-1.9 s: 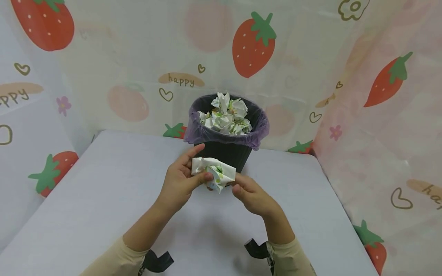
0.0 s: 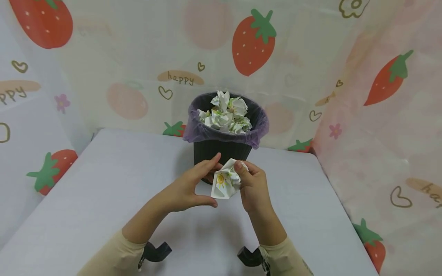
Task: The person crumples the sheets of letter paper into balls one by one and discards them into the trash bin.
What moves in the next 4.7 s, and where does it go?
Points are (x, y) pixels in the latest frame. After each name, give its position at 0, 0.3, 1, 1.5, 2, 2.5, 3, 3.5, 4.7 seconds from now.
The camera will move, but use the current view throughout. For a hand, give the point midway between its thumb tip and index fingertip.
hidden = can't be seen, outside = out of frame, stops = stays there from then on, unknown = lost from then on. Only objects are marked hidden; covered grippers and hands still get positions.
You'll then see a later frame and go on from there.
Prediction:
crumpled patterned letter paper: (227, 179) (221, 180) (217, 172) (221, 172) (229, 171) (225, 176) (223, 171) (221, 179) (217, 175)
right hand: (230, 160) (225, 162) (214, 171) (215, 171) (222, 164) (221, 169) (216, 168) (218, 181) (220, 172)

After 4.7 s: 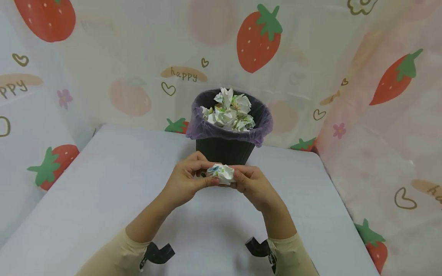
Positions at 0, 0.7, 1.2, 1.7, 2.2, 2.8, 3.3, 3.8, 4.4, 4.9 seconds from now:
crumpled patterned letter paper: (220, 173) (221, 171) (223, 168) (229, 163) (234, 160) (241, 158) (247, 155) (260, 146) (287, 111) (277, 87)
left hand: (217, 173) (218, 170) (217, 167) (215, 162) (196, 125) (197, 105) (199, 109) stops
right hand: (223, 170) (218, 170) (220, 169) (226, 165) (232, 162) (236, 159) (240, 154) (253, 145) (266, 114) (262, 91)

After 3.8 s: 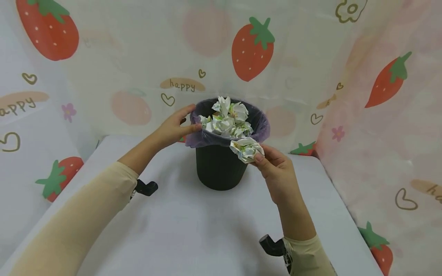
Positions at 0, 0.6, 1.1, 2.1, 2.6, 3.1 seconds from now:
crumpled patterned letter paper: (247, 150) (256, 117) (245, 97) (238, 85) (231, 116) (231, 116)
right hand: (250, 150) (260, 120) (256, 98) (250, 88) (249, 95) (256, 102)

